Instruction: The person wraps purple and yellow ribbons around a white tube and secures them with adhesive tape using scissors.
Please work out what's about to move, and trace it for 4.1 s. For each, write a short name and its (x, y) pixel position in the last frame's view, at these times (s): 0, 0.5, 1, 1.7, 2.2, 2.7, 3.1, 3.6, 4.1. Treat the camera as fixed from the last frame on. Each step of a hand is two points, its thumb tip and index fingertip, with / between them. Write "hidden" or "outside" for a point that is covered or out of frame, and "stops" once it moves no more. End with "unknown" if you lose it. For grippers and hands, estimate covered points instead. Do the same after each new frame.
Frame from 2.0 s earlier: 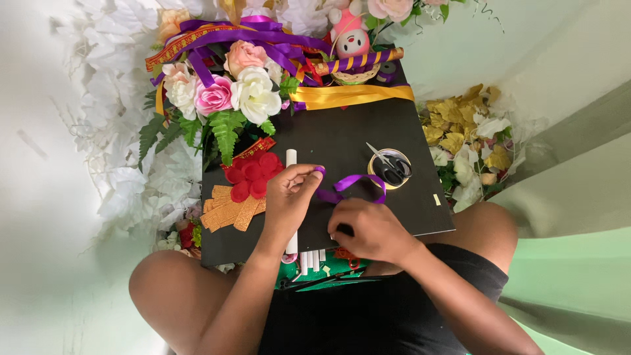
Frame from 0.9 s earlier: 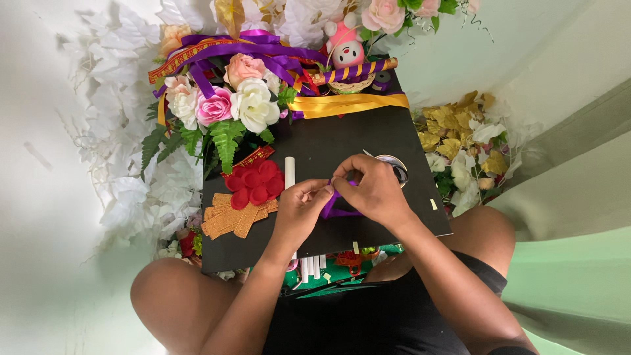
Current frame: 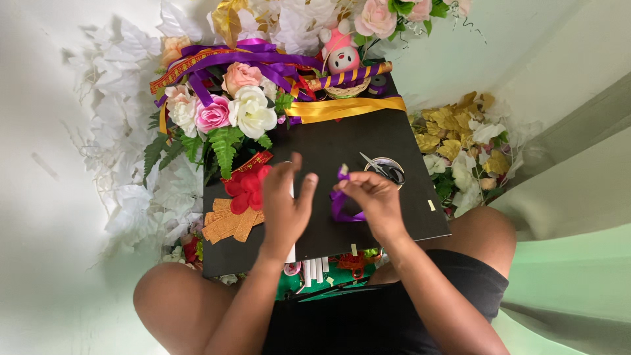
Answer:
white tube: (291, 212) (289, 210) (316, 206) (316, 215) (317, 215) (318, 213) (320, 216) stops
purple ribbon strip: (338, 204) (353, 199) (360, 191) (360, 203) (358, 203) (358, 204) (359, 206) stops
small piece of tape: (344, 170) (363, 169) (359, 162) (331, 171) (332, 172) (330, 171) (329, 173) (329, 176) (329, 179)
left hand: (313, 174)/(300, 158) (303, 178)/(291, 171) (341, 172)/(323, 150) (324, 186)/(334, 135) (333, 183)/(334, 135) (332, 176)/(336, 140) (331, 173)/(346, 152) (329, 175)/(345, 156) (327, 180)/(339, 157)
right hand: (340, 184)/(342, 178) (364, 178)/(366, 176) (363, 173)/(361, 173) (344, 179)/(343, 176) (331, 172)/(331, 172) (327, 175)/(331, 173) (327, 179)/(332, 178) stops

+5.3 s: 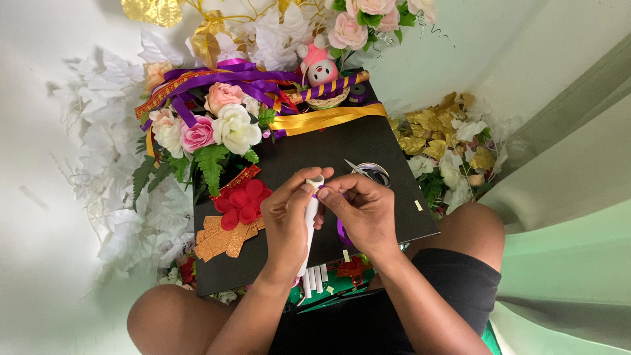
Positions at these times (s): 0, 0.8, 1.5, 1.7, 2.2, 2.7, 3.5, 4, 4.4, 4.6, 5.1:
white tube: (307, 225) (309, 226) (317, 224) (323, 223) (316, 219) (313, 217) (318, 207) (315, 206) (316, 200) (318, 206) (315, 209)
purple ribbon strip: (341, 222) (342, 223) (346, 218) (348, 217) (346, 213) (328, 187) (324, 181) (321, 178) (325, 180) (322, 183) (317, 187)
small piece of tape: (310, 187) (312, 186) (323, 178) (325, 175) (316, 166) hidden hidden hidden hidden (322, 158) (320, 162)
left hand: (309, 187)/(322, 169) (302, 183)/(321, 169) (333, 198)/(320, 154) (335, 198)/(311, 149) (331, 198)/(308, 164) (322, 197)/(305, 161) (327, 195)/(309, 157) (314, 189)/(303, 151) (313, 191)/(307, 164) (328, 198)/(308, 164) (317, 199)/(300, 167)
right hand: (308, 190)/(312, 188) (309, 189)/(311, 188) (320, 184)/(327, 186) (328, 178)/(335, 185) (311, 177)/(323, 186) (319, 183)/(318, 182) (321, 176)/(333, 183) (323, 175)/(324, 176) (323, 179)/(327, 180) (319, 183)/(327, 184) (321, 187)/(326, 191)

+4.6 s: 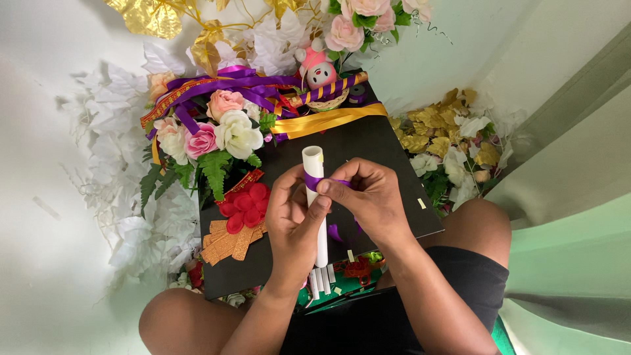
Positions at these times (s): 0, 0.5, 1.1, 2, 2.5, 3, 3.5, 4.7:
white tube: (317, 206) (315, 209) (315, 211) (307, 208) (309, 211) (307, 196) (303, 202) (308, 199)
purple ribbon strip: (321, 183) (316, 188) (329, 199) (315, 193) (309, 189) (305, 183) (299, 180) (302, 171)
small piece of tape: (320, 159) (318, 163) (324, 171) (312, 165) (307, 162) (305, 160) (288, 155) hidden
left hand: (327, 197)/(307, 166) (316, 200)/(299, 169) (318, 202)/(307, 173) (309, 195)/(297, 167) (318, 202)/(301, 169) (308, 194)/(292, 165) (304, 194)/(288, 164) (317, 196)/(296, 168)
right hand: (318, 183)/(326, 184) (320, 187)/(325, 191) (339, 176)/(330, 152) (316, 200)/(315, 178) (316, 186)/(319, 184) (306, 185)/(314, 177) (302, 188)/(304, 178) (301, 187)/(309, 188)

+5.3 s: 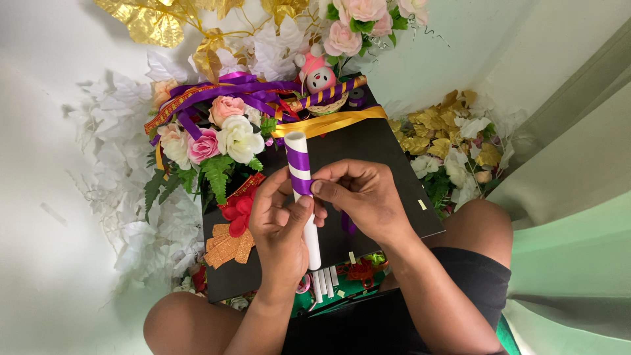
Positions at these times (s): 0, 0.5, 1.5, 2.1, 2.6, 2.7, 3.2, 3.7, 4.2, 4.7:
white tube: (306, 202) (308, 197) (307, 201) (308, 195) (309, 198) (308, 197) (305, 198) (307, 201) (310, 188) (310, 186)
purple ribbon strip: (301, 176) (303, 173) (302, 179) (304, 175) (302, 174) (302, 173) (301, 177) (301, 178) (307, 169) (307, 163)
left hand: (307, 197)/(289, 168) (311, 202)/(291, 170) (310, 204)/(294, 174) (304, 199)/(293, 170) (314, 204)/(292, 174) (313, 204)/(292, 173) (309, 205)/(293, 172) (312, 210)/(295, 174) (309, 199)/(296, 167) (314, 204)/(295, 173)
right hand: (303, 188)/(304, 185) (310, 186)/(315, 186) (315, 189)/(311, 187) (315, 189)/(316, 185) (311, 190)/(313, 192) (312, 190)/(313, 192) (316, 190)/(311, 187) (317, 193)/(311, 189) (318, 190)/(316, 186) (314, 191)/(318, 191)

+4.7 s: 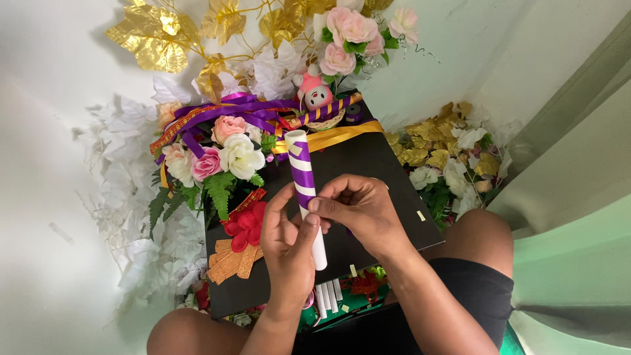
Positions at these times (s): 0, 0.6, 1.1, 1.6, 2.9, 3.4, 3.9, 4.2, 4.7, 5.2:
white tube: (308, 200) (303, 202) (305, 197) (301, 201) (299, 193) (299, 189) (291, 196) (289, 196) (292, 198) (295, 197)
purple ribbon strip: (304, 178) (298, 180) (302, 179) (297, 184) (294, 177) (295, 176) (287, 183) (286, 184) (289, 185) (292, 184)
left hand: (311, 217)/(293, 188) (304, 217)/(291, 192) (300, 216)/(290, 187) (294, 213)/(299, 192) (305, 213)/(293, 180) (299, 212)/(290, 189) (292, 214)/(285, 195) (305, 220)/(286, 195) (302, 223)/(291, 194) (300, 223)/(294, 193)

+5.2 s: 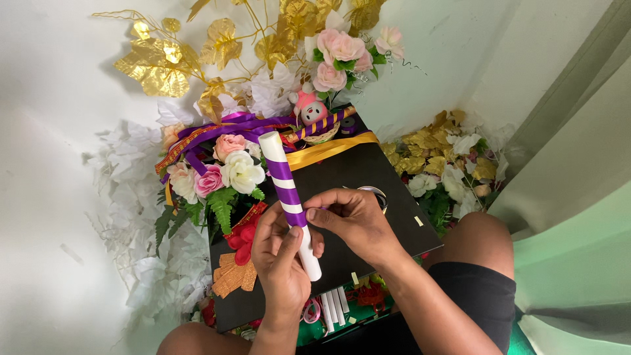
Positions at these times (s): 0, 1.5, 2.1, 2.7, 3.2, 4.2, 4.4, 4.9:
white tube: (292, 206) (294, 195) (298, 191) (291, 194) (292, 192) stops
purple ribbon strip: (288, 194) (288, 179) (294, 176) (285, 178) stops
small piece of tape: hidden (279, 146) (283, 142) (266, 143) (266, 138) (257, 137) hidden hidden
right hand: (308, 215)/(303, 208) (307, 217)/(308, 213) (306, 215)/(310, 216) (305, 218)/(308, 218) (306, 216)/(306, 216) (309, 214)/(307, 215) (309, 214)/(308, 215) (307, 219)/(308, 222)

